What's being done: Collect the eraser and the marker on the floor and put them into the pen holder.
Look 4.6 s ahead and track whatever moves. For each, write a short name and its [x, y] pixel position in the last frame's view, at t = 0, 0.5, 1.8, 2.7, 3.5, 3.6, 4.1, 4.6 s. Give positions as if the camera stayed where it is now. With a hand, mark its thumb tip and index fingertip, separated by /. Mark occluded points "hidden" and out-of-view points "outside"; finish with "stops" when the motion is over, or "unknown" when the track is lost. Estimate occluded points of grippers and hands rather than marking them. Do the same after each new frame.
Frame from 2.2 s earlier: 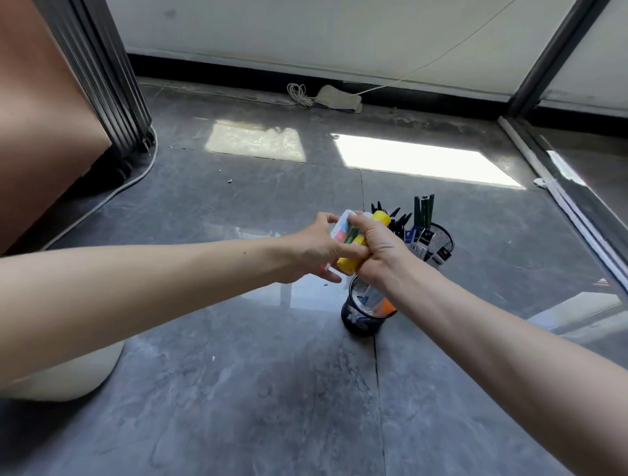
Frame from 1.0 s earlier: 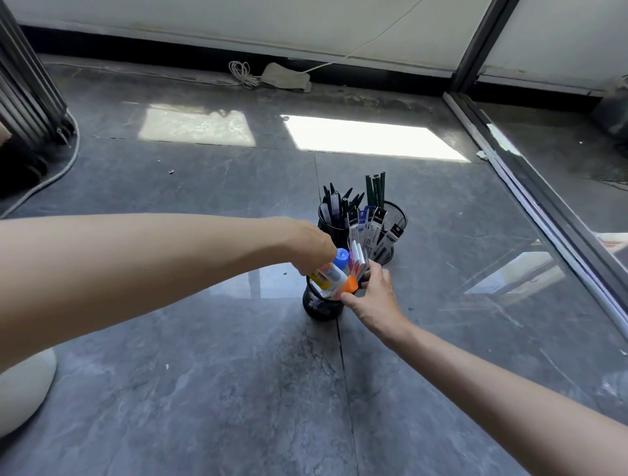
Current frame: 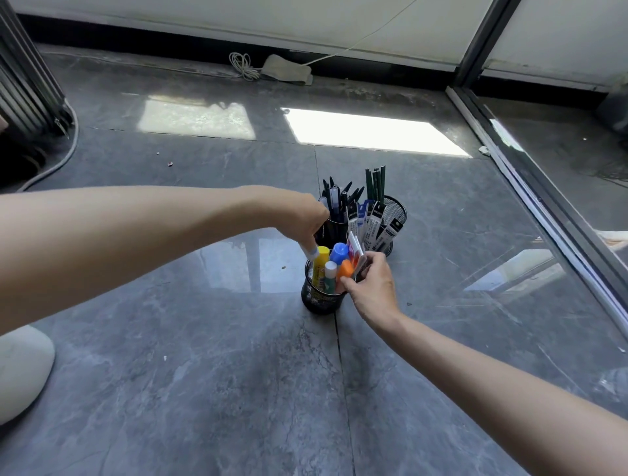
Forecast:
black mesh holder with colorful stationery: [322, 294] [322, 294] [322, 294] [322, 294] [322, 299] [323, 298] [321, 285] [272, 276]
black mesh holder with pen refill packs: [371, 245] [371, 245] [371, 245] [371, 245] [371, 245] [371, 245] [377, 253] [336, 253]
bunch of yellow, blue and green glue sticks: [329, 267] [329, 267] [329, 267] [329, 267] [333, 266] [332, 266] [313, 252] [266, 243]
pink and white glue stick: [310, 252] [325, 243] [320, 242] [327, 269] [328, 289] [325, 289] [309, 274] [260, 268]
left hand: [324, 252]/[305, 232] [330, 240]/[332, 232] [320, 252]/[309, 231] [330, 266]/[330, 250] [314, 275]/[312, 263] [308, 268]/[303, 251] [294, 270]/[301, 273] [245, 261]/[253, 263]
right hand: [340, 274]/[360, 255] [343, 288]/[327, 265] [331, 280]/[343, 268] [344, 279]/[347, 262] [364, 276]/[360, 234] [369, 279]/[360, 240] [368, 278]/[374, 242] [317, 273]/[336, 275]

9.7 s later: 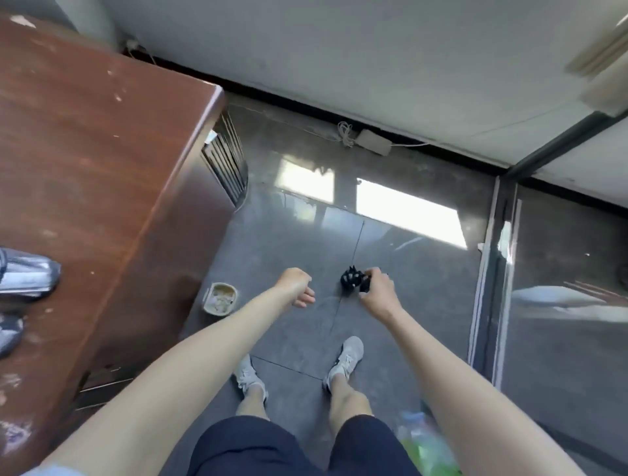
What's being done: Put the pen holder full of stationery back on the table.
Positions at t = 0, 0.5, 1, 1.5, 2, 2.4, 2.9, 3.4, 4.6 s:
black mesh holder with black pens: [350, 280] [350, 280] [350, 280] [353, 281] [340, 259] [329, 223] [196, 198] [62, 216] [24, 213]
black mesh holder with green pencils: [365, 284] [365, 284] [365, 284] [373, 286] [374, 262] [371, 229] [283, 193] [152, 175] [77, 159]
left hand: [306, 278]/[311, 281] [352, 281]/[358, 282] [343, 289]/[345, 288] [347, 283]/[348, 281] [335, 263]/[337, 262] [320, 229]/[330, 234] [174, 207]/[188, 206] [51, 235]/[74, 226] [34, 219]/[44, 219]
right hand: [366, 293]/[367, 274] [405, 293]/[404, 289] [382, 302]/[386, 300] [376, 295]/[373, 290] [379, 273]/[378, 264] [379, 236]/[372, 228] [303, 196]/[291, 189] [162, 176]/[154, 167] [90, 153]/[82, 149]

